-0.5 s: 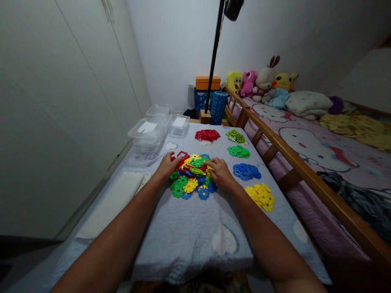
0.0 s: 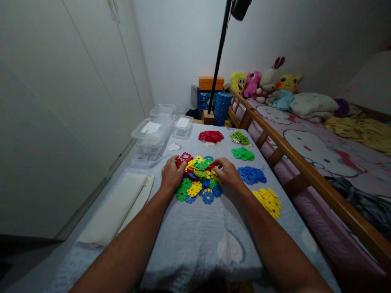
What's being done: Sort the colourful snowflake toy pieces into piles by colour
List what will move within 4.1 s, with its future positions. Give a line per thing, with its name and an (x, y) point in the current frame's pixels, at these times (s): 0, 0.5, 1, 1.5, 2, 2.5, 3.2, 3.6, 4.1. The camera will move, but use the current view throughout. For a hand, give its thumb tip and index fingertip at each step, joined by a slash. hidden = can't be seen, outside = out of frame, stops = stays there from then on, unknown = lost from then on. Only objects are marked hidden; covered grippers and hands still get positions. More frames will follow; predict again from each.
small red toy piece: (211, 168) (216, 145) (213, 141) hidden hidden hidden hidden hidden hidden
green snowflake piece: hidden (207, 164) (207, 164) (207, 164) (206, 164) (220, 153) (243, 151) hidden hidden
right hand: (214, 169)/(211, 167) (216, 148)/(215, 146) (213, 145)/(212, 143) (210, 151)/(209, 149) (211, 166)/(208, 162) (224, 153)/(223, 151) (248, 153)/(244, 150) (240, 149)/(237, 146) (207, 167)/(204, 162)

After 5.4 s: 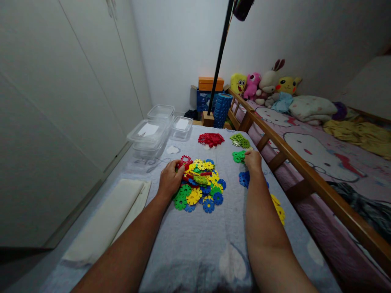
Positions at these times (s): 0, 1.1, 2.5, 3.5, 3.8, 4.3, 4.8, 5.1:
red toy stick: (206, 173) (204, 172) (219, 145) hidden hidden hidden hidden hidden
red toy connector: hidden hidden (188, 162) (190, 158) (218, 146) (217, 147) (216, 147) (214, 147)
left hand: (183, 166)/(183, 163) (179, 166)/(178, 161) (175, 164)/(177, 161) stops
right hand: (245, 157)/(242, 155) (208, 179)/(207, 176) (217, 148)/(217, 145) (192, 159)/(192, 157) (217, 148)/(216, 146) stops

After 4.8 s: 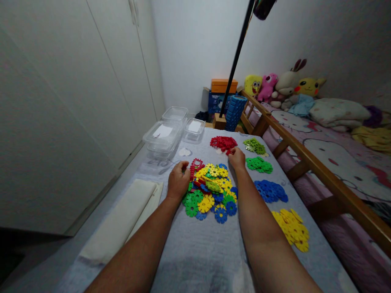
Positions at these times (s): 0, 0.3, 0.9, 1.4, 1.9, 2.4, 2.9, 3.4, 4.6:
red toothed toy piece: (194, 169) (194, 169) (194, 169) (192, 168) (198, 157) (227, 149) (224, 150) hidden hidden
red square toothed piece: (197, 163) (197, 163) (197, 163) (197, 163) (197, 163) (197, 163) (197, 163) (197, 163) (205, 153)
left hand: (188, 169)/(190, 165) (188, 169)/(189, 165) (184, 170)/(187, 164) stops
right hand: (230, 155)/(229, 152) (228, 154)/(227, 152) (227, 152)/(222, 150) (197, 169)/(188, 169) (206, 159)/(202, 156) (226, 153)/(225, 151) (225, 154)/(222, 152) (219, 153)/(214, 151) (208, 157)/(207, 151)

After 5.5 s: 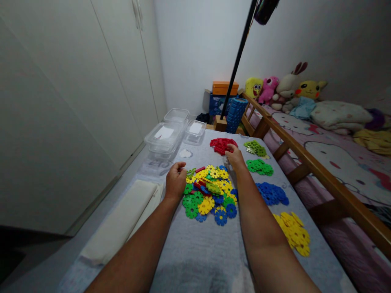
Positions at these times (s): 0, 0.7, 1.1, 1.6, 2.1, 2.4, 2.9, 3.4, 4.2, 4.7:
red toy stick: (200, 169) (200, 169) (201, 169) (201, 163) (231, 152) (233, 152) (233, 152) hidden hidden hidden
right hand: (226, 153)/(226, 145) (214, 157)/(213, 157) (206, 170)/(201, 170) (208, 165)/(205, 165) (231, 154)/(230, 153) (234, 157)/(233, 156) (233, 155)/(231, 153) (229, 152)/(228, 150) (198, 169)/(194, 165) (197, 172)/(192, 169)

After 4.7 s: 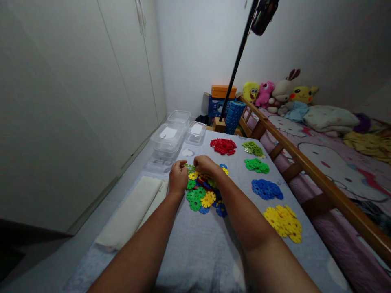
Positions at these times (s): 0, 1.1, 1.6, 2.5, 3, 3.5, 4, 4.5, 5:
lime green snowflake piece: (192, 168) hidden (257, 151) hidden hidden hidden hidden hidden hidden
lime green snowflake piece: (214, 184) (214, 184) (214, 184) (214, 184) (214, 183) (214, 182) (214, 183) (227, 171) (254, 149)

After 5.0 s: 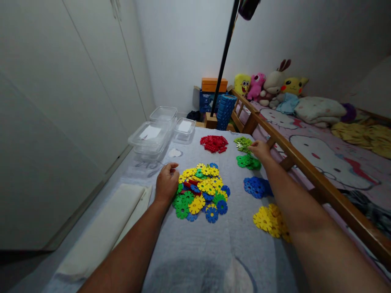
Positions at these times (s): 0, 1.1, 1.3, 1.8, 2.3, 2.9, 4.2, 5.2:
yellow snowflake piece: hidden hidden hidden (213, 172) (213, 173) (251, 184) (279, 212) hidden
left hand: (176, 172)/(178, 166) (176, 172)/(178, 167) (177, 173)/(179, 167) (181, 174)/(183, 170) (182, 174)/(184, 171) (182, 175)/(183, 171) (182, 176)/(182, 171) (184, 175)/(185, 173)
right hand: (248, 148)/(250, 148) (257, 152)/(254, 150) (252, 152)/(249, 150) (217, 175)/(214, 169) (215, 178)/(212, 173) (254, 181)/(252, 180) (271, 206)/(266, 204) (216, 172)/(211, 169)

